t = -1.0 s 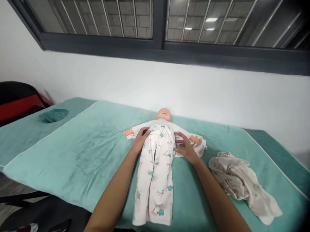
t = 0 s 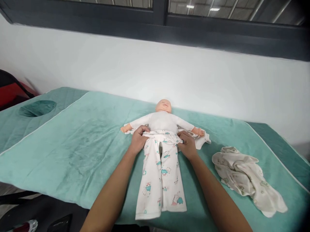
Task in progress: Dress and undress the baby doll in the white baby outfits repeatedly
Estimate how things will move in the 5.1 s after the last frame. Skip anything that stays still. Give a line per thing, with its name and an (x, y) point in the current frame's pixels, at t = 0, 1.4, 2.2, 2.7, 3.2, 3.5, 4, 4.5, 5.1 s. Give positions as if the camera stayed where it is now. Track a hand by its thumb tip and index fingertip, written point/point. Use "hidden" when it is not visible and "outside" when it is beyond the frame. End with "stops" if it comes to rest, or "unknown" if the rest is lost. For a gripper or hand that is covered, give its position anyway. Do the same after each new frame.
baby doll: (163, 126) (163, 126) (163, 126) (163, 126) (163, 126) (163, 126) (163, 126) (163, 126) (164, 134)
white baby pants with teal print: (162, 169) (164, 182) (166, 189) (169, 207) outside (176, 231) (172, 152) (133, 179) (130, 160)
left hand: (150, 136)/(148, 133) (154, 182)/(149, 172) (164, 215)/(154, 180) (161, 223)/(153, 197) outside (118, 213)/(135, 185) unknown
right hand: (177, 141)/(182, 144) (176, 182)/(180, 179) (174, 207)/(179, 189) (185, 217)/(184, 205) outside (222, 213)/(221, 185) (203, 40)/(193, 62) (166, 126)/(170, 127) (166, 115)/(165, 117)

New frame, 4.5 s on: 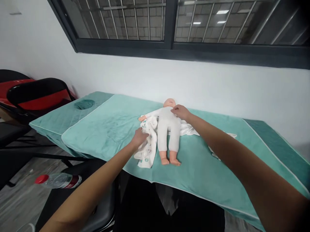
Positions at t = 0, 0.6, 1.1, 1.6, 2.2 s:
baby doll: (169, 124) (169, 120) (146, 107) (129, 110) (129, 110)
white baby pants with teal print: (148, 143) (146, 134) (146, 134) (146, 134) (158, 134)
white baby shirt: (187, 130) (187, 130) (187, 130) (187, 130) (177, 127)
left hand: (150, 131)/(148, 127) (163, 127)/(168, 130) (138, 110)/(145, 113) (115, 115)/(114, 115) (155, 127)/(161, 122)
right hand: (170, 112)/(173, 113) (171, 109)/(171, 111) (149, 93)/(148, 96) (143, 101)/(145, 102) (163, 120)/(163, 122)

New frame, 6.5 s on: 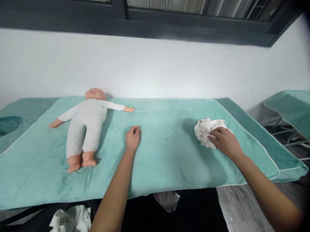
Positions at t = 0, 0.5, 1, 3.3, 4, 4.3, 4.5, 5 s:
cream baby shirt with faint print: (207, 132) (209, 121) (158, 137) (225, 111) (161, 125) (174, 126) (183, 143) (191, 160)
left hand: (139, 129)/(140, 128) (140, 129)/(141, 128) (136, 129)/(139, 123) (213, 117)/(208, 111) (138, 122)/(140, 119) (140, 114)/(139, 106) (173, 124)/(172, 131) (180, 145)/(201, 139)
right hand: (210, 137)/(211, 135) (223, 90)/(218, 91) unknown

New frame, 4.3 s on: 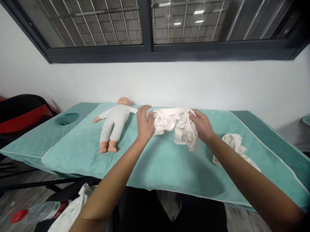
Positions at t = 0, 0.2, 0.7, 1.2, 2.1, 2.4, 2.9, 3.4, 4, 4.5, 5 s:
cream baby shirt with faint print: (175, 125) (181, 139) (183, 149) (189, 158) (179, 141) (171, 144) (168, 136) (165, 134) (167, 133) stops
left hand: (152, 114)/(152, 108) (174, 123)/(175, 130) (177, 138)/(194, 136) (169, 131)/(172, 130) (145, 126)/(147, 127) (151, 123)/(147, 126) (152, 121)/(151, 117) (154, 121)/(156, 118) (161, 124)/(160, 120) (161, 144)/(163, 138) (154, 147)/(156, 146)
right hand: (189, 113)/(187, 116) (191, 119)/(189, 121) (208, 125)/(205, 118) (187, 138)/(188, 139) (215, 129)/(209, 128) (192, 124)/(193, 124) (180, 122)/(182, 119) (171, 124)/(171, 122) (168, 126)/(171, 120) (167, 147)/(166, 138) (186, 149)/(185, 149)

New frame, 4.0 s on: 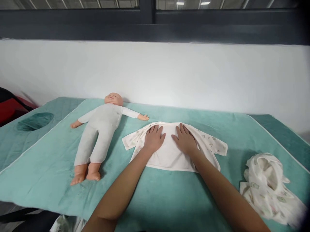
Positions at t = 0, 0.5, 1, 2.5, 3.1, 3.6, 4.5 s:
left hand: (164, 134)/(162, 127) (166, 167)/(169, 156) (157, 175)/(159, 171) (143, 142)/(143, 138) (143, 140)/(146, 137) (145, 140)/(148, 136) (137, 134)/(138, 129)
right hand: (174, 135)/(177, 127) (174, 171)/(172, 157) (202, 176)/(200, 174) (200, 141)/(197, 137) (201, 140)/(198, 137) stops

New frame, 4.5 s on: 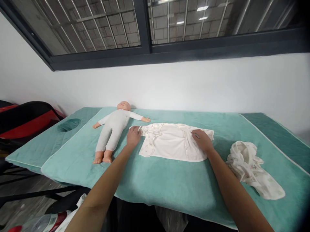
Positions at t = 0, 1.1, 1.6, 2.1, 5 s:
baby doll: (116, 122) (116, 122) (116, 125) (120, 123) (172, 140)
cream baby shirt with faint print: (170, 141) (169, 147) stops
left hand: (141, 131)/(141, 127) (108, 129)/(105, 124) (107, 130)/(113, 132) (111, 130)/(116, 129) (152, 130)/(152, 122)
right hand: (194, 135)/(191, 134) (160, 126)/(161, 121) (121, 111)/(124, 113) (123, 106)/(123, 109) (184, 126)/(181, 123)

